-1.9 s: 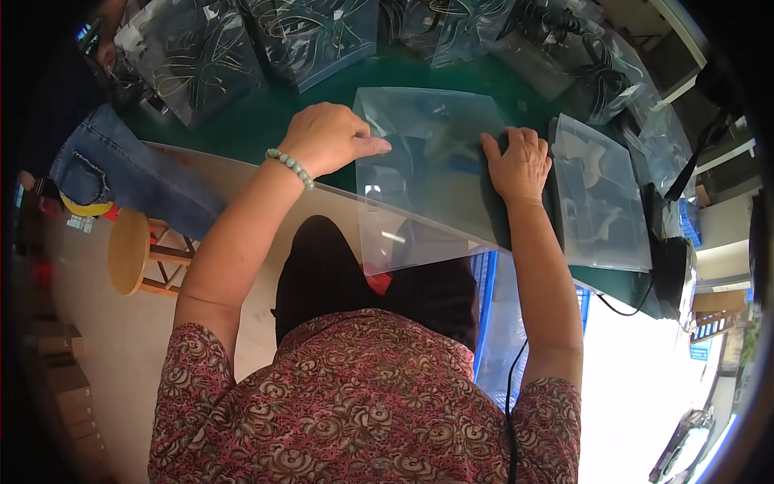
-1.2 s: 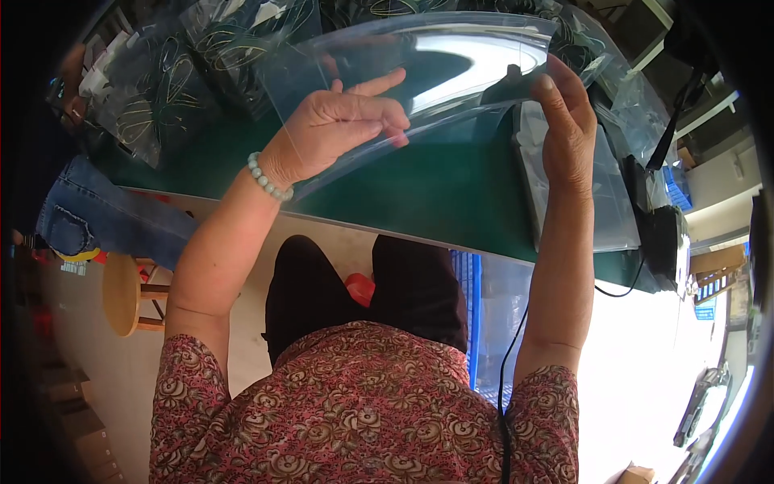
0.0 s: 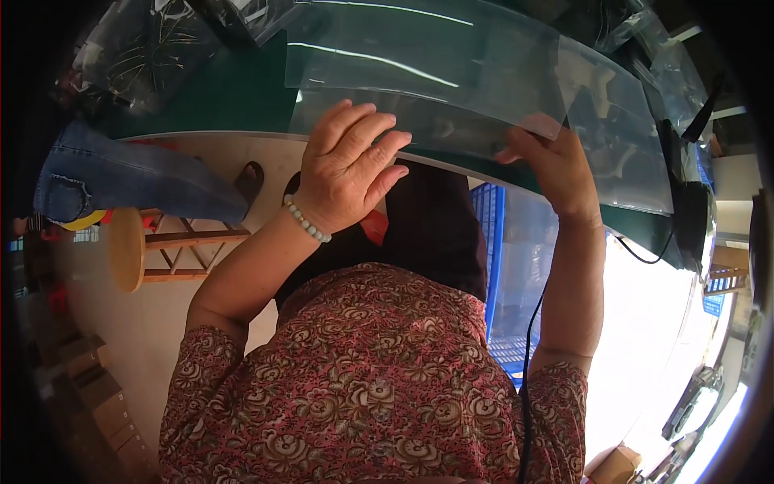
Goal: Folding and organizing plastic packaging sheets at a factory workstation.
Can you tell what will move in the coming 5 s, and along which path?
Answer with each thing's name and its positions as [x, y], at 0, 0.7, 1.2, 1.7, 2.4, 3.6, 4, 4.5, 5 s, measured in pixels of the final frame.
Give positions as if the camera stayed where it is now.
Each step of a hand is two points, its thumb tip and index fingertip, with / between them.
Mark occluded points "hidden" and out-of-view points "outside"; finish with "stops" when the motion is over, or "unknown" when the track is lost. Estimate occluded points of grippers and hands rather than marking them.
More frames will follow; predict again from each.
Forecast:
clear plastic box sheet: [426, 82] [419, 77] [419, 43] [393, 115] [370, 212] [427, 43] [422, 83] [421, 86] [419, 99]
left hand: [400, 166]/[405, 139] [396, 153]/[402, 130] [374, 122]/[386, 91] [318, 91]/[323, 66] [307, 226]/[306, 219] [407, 139]/[411, 121] [433, 177]/[471, 152] [415, 184]/[451, 161] [444, 46]/[423, 4]
right hand: [510, 133]/[509, 140] [488, 167]/[500, 143] [481, 120]/[475, 93] [513, 122]/[523, 78] [439, 238]/[459, 214] [477, 118]/[477, 82] [406, 32]/[431, 3] [386, 42]/[419, 5] [423, 30]/[428, 6]

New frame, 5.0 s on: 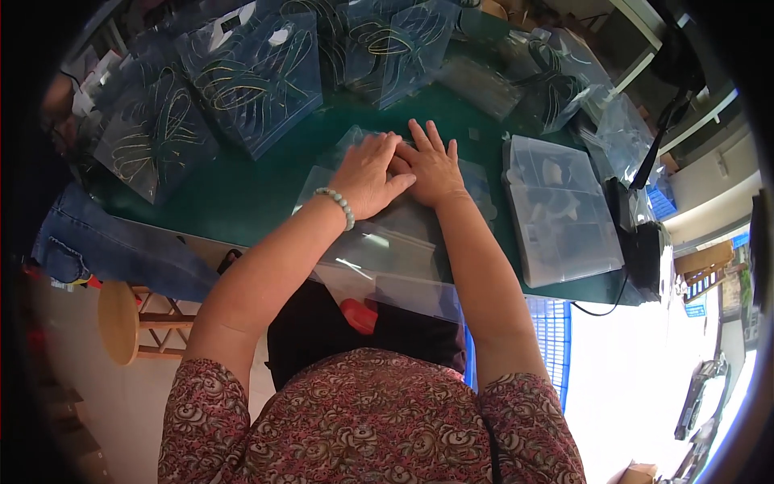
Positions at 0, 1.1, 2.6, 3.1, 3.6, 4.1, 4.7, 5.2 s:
clear plastic box sheet: [397, 224] [365, 258] [297, 354] [307, 338] [311, 340] [317, 326] stops
left hand: [416, 185]/[401, 145] [302, 291]/[314, 274] [274, 388]/[273, 377] [272, 380]/[272, 381] [260, 356]/[267, 340] [287, 358]/[256, 317] [308, 361]/[296, 350] [312, 366]/[308, 357]
right hand: [399, 161]/[403, 136] [484, 185]/[474, 206] [336, 368]/[321, 356] [340, 387]/[344, 381] [377, 366]/[374, 349] [411, 295]/[392, 288] [386, 324]/[370, 304] [394, 335]/[375, 314]

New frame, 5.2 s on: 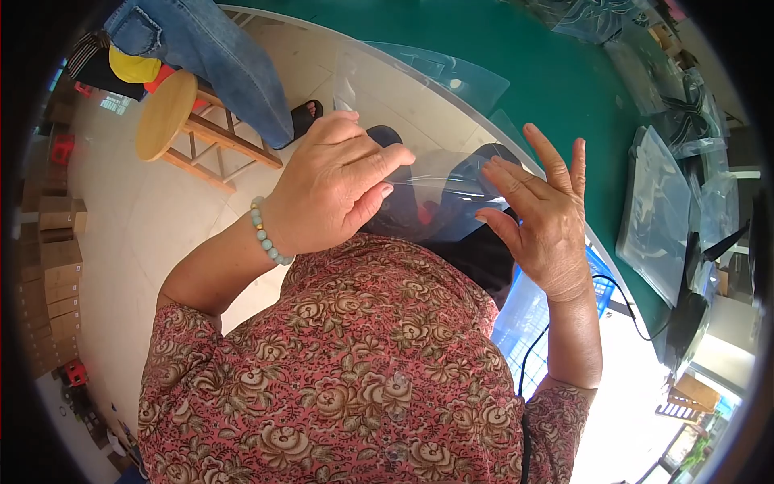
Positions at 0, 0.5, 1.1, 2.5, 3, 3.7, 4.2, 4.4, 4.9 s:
clear plastic box sheet: [423, 145] [436, 154] [464, 146] [444, 160] [474, 188] [467, 198] [471, 204] [460, 200] [453, 200]
left hand: [391, 188]/[396, 172] [390, 213]/[393, 199] [390, 188]/[404, 195] [389, 234]/[379, 226] [414, 252]/[417, 247] [390, 168]/[406, 164] [434, 245]/[432, 202] [412, 218]/[415, 193] [427, 223]/[425, 209]
right hand: [493, 204]/[489, 170] [485, 235]/[489, 229] [530, 222]/[532, 202] [458, 260]/[466, 255] [495, 266]/[488, 223] [505, 175]/[529, 157] [505, 215]/[515, 203] [504, 238]/[508, 201] [501, 252]/[498, 236]

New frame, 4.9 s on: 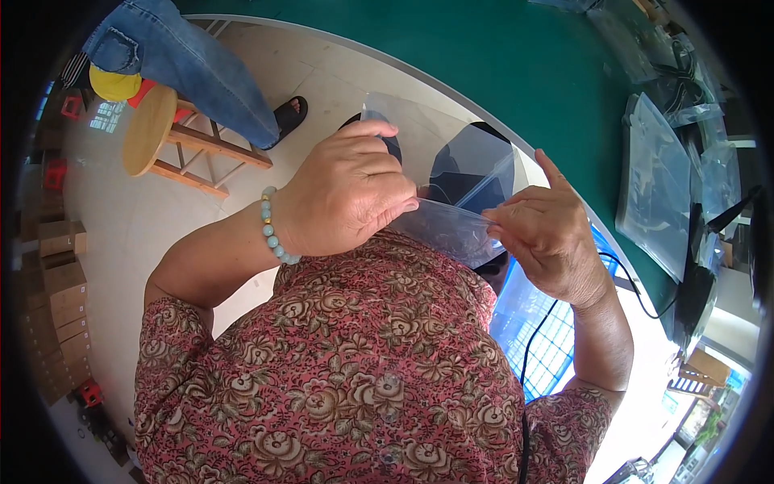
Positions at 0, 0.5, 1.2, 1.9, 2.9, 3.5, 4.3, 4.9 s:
clear plastic box sheet: [438, 179] [456, 175] [446, 178] [507, 189] [535, 210] [552, 167] [510, 170] [500, 166]
left hand: [412, 205]/[408, 190] [417, 232]/[414, 219] [414, 216]/[442, 209] [421, 226]/[452, 113] [478, 151]/[474, 131] [381, 168]/[409, 151] [554, 177]/[564, 160] [543, 141]/[550, 128]
right hand: [494, 229]/[489, 212] [499, 201]/[494, 128] [500, 122]/[495, 115] [571, 123]/[553, 126] [568, 128]/[560, 134] [649, 148]/[626, 151] [613, 159]/[596, 156] [579, 184]/[574, 161]

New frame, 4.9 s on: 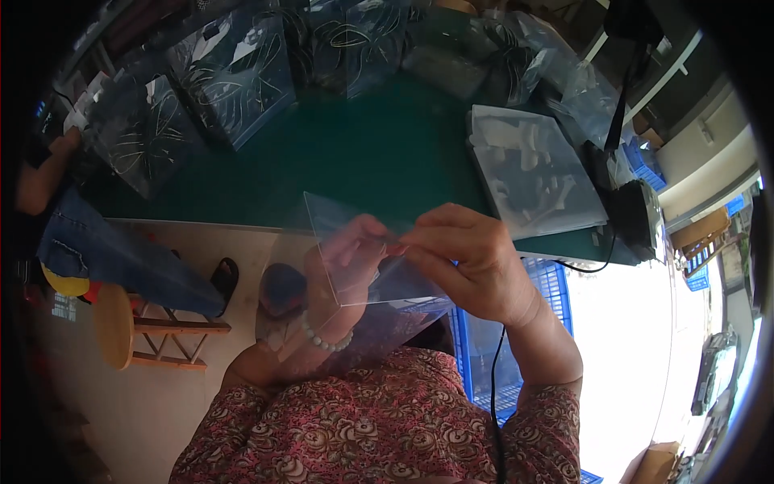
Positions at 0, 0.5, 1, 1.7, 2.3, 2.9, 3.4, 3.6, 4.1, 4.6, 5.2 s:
clear plastic box sheet: [357, 284] [348, 287] [348, 282] [347, 276] [352, 280] [389, 292] [548, 302] [563, 349] [547, 332] [552, 336] [514, 326]
left hand: [380, 244]/[382, 229] [406, 264]/[396, 254] [407, 264]/[403, 240] [405, 261]/[404, 244] [405, 265]/[400, 249] [411, 273]/[405, 261] [560, 287]/[569, 283] [550, 280]/[553, 293] [443, 311]/[449, 307] [444, 319]/[448, 314] [446, 319]/[453, 312]
right hand: [417, 259]/[404, 246] [443, 266]/[418, 258] [423, 275]/[416, 240] [413, 266]/[418, 243] [521, 227]/[517, 204] [640, 223]/[657, 226] [550, 340]/[597, 326] [601, 366]/[613, 361] [569, 347]/[562, 345] [537, 363]/[537, 356] [545, 341]/[533, 335]

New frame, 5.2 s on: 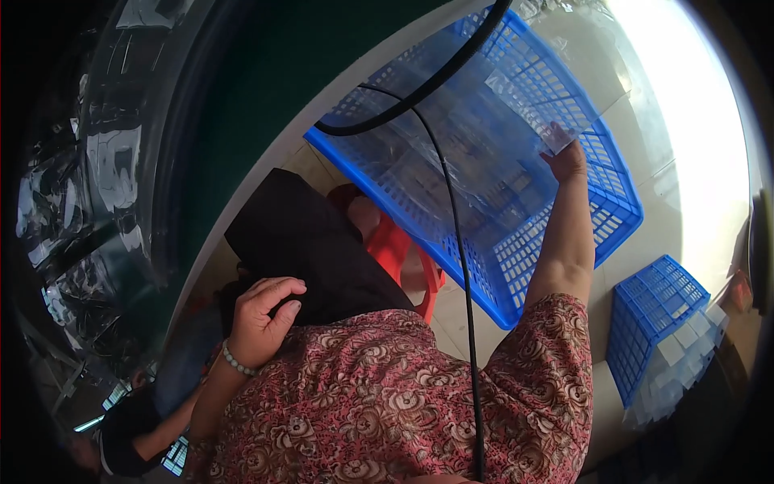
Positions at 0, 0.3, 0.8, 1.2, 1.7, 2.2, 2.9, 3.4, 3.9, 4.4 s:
clear plastic box sheet: [514, 121] [523, 122] [560, 108] [548, 117] [534, 105] [509, 118] hidden hidden hidden hidden
clear plastic box sheet: [135, 121] [135, 121] [135, 121] [135, 121] [135, 121] [135, 121] [135, 121] [135, 121] [116, 283] [87, 173]
left hand: [295, 303]/[299, 286] [300, 298]/[305, 282] [312, 288]/[315, 275] [311, 287]/[314, 276] [308, 295]/[311, 283] [303, 299]/[305, 287] [286, 293]/[289, 281] [241, 368]/[240, 363] [185, 449]/[184, 450] [105, 430]/[109, 424]
right hand: [570, 126]/[550, 122] [615, 136]/[589, 118] [574, 142]/[633, 133] [558, 144]/[611, 140] [550, 136]/[595, 122] [559, 153]/[568, 139] [562, 125]/[575, 124] [608, 294]/[642, 280] [168, 450]/[150, 443] [110, 472]/[106, 462]

